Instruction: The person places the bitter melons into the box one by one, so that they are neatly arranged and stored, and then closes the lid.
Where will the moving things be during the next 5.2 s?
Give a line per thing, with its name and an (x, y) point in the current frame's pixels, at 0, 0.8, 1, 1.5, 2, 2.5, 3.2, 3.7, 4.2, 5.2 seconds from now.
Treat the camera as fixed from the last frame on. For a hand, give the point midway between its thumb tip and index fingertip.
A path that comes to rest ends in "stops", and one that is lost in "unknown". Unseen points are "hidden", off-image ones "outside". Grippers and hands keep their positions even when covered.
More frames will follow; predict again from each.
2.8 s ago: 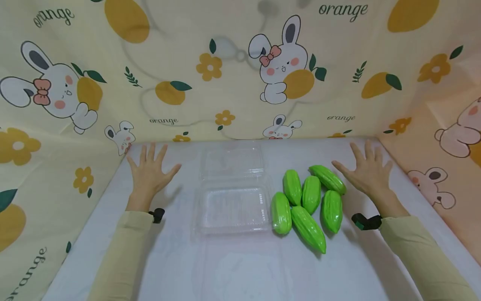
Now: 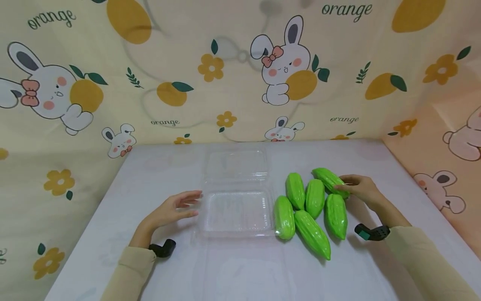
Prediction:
green bitter melon: (331, 181) (334, 177) (332, 176) (320, 179) (312, 182) (305, 186) (291, 192) (284, 196) (277, 194) (260, 194)
right hand: (340, 182) (343, 177) (343, 176) (332, 179) (323, 182) (317, 185) (303, 191) (296, 195) (288, 194) (271, 195)

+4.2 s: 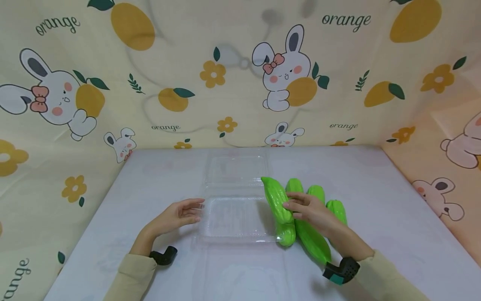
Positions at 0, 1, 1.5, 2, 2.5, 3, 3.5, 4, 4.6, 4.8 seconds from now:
green bitter melon: (277, 199) (261, 199) (249, 202) (239, 206) (231, 208) (223, 211) (216, 214) (214, 215) stops
right hand: (289, 199) (272, 199) (259, 203) (249, 209) (239, 212) (230, 215) (222, 218) (221, 219) (225, 218) (228, 217)

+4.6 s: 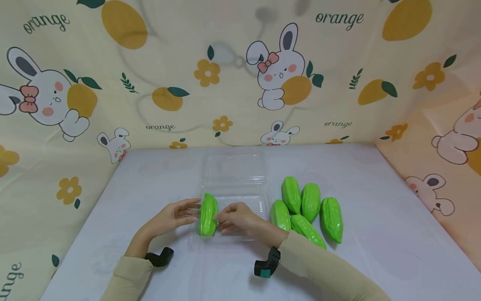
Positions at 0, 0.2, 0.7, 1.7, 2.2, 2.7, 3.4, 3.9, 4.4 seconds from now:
right hand: (221, 218) (224, 216) (233, 212) (260, 209) (280, 201) (302, 197) (328, 195) (347, 197) (347, 208)

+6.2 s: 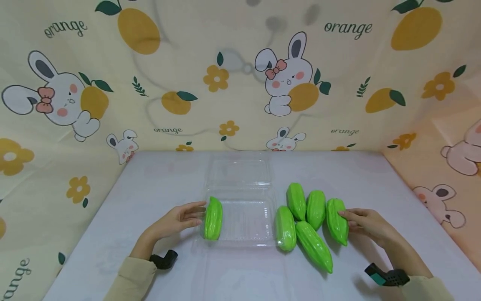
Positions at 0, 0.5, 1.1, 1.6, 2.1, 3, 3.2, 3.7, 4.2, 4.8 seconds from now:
green bitter melon: (337, 222) (337, 218) (328, 217) (318, 215) (308, 216) (291, 215) (287, 214) (278, 212) (270, 211) (259, 212)
right hand: (348, 212) (345, 209) (337, 208) (327, 208) (317, 208) (298, 206) (295, 204) (286, 203) (278, 201) (267, 201)

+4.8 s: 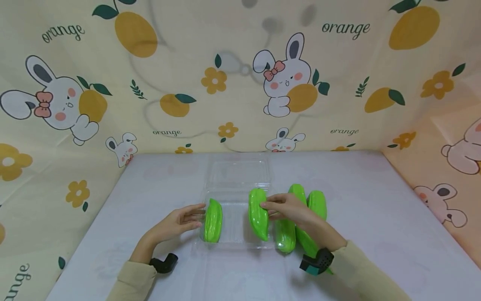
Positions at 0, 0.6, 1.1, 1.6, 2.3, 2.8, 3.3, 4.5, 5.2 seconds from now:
green bitter melon: (259, 214) (248, 215) (238, 217) (234, 219) stops
right hand: (267, 203) (255, 206) (247, 207) (242, 210) (240, 213) (242, 213) (247, 211) (278, 206) (306, 204)

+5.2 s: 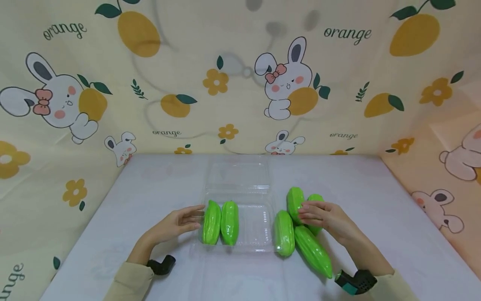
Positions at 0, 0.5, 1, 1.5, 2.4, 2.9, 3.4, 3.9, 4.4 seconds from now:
right hand: (306, 207) (322, 204) (332, 202) (334, 206) (328, 207) (325, 208) (327, 207) (330, 205) (331, 204)

